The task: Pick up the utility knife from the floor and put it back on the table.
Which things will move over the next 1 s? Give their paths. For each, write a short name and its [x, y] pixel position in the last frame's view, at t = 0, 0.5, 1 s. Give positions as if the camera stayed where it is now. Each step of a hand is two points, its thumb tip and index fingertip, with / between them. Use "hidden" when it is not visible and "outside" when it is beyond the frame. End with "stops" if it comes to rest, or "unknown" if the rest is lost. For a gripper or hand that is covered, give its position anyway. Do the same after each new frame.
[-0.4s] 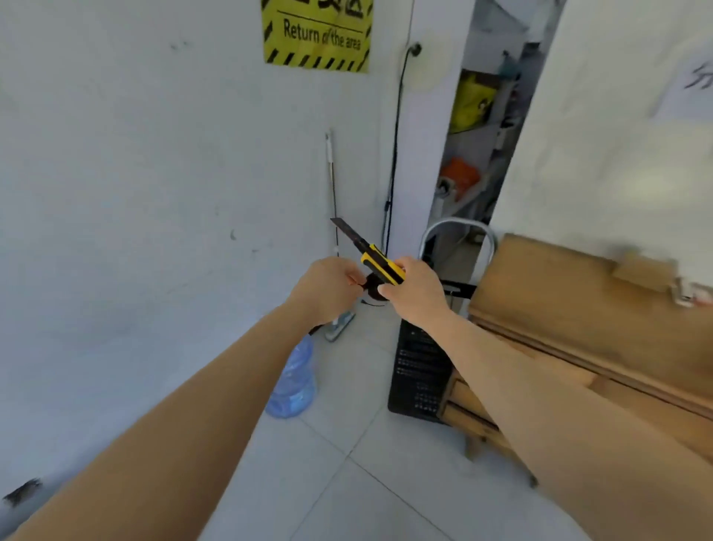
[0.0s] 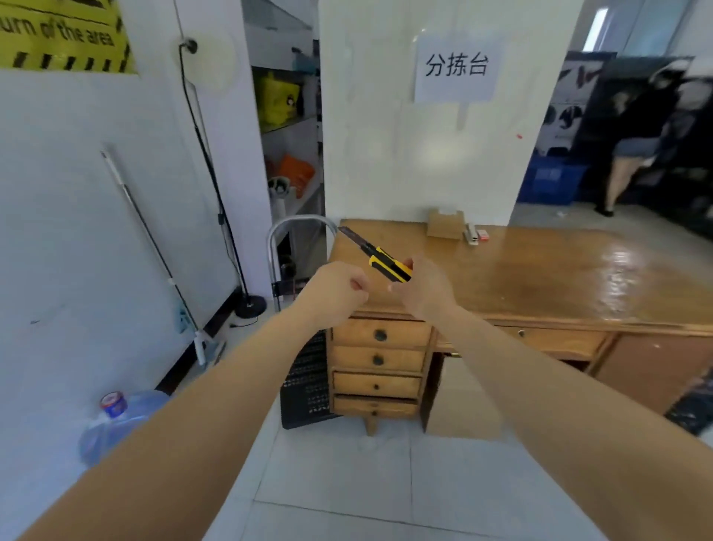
yellow and black utility knife: [383, 262] [470, 258] [443, 267]
left hand: [365, 291]/[371, 289] [455, 255]/[460, 255] [432, 243]/[435, 247]
right hand: [389, 283]/[402, 268] [480, 267]/[483, 258] [451, 272]/[453, 267]

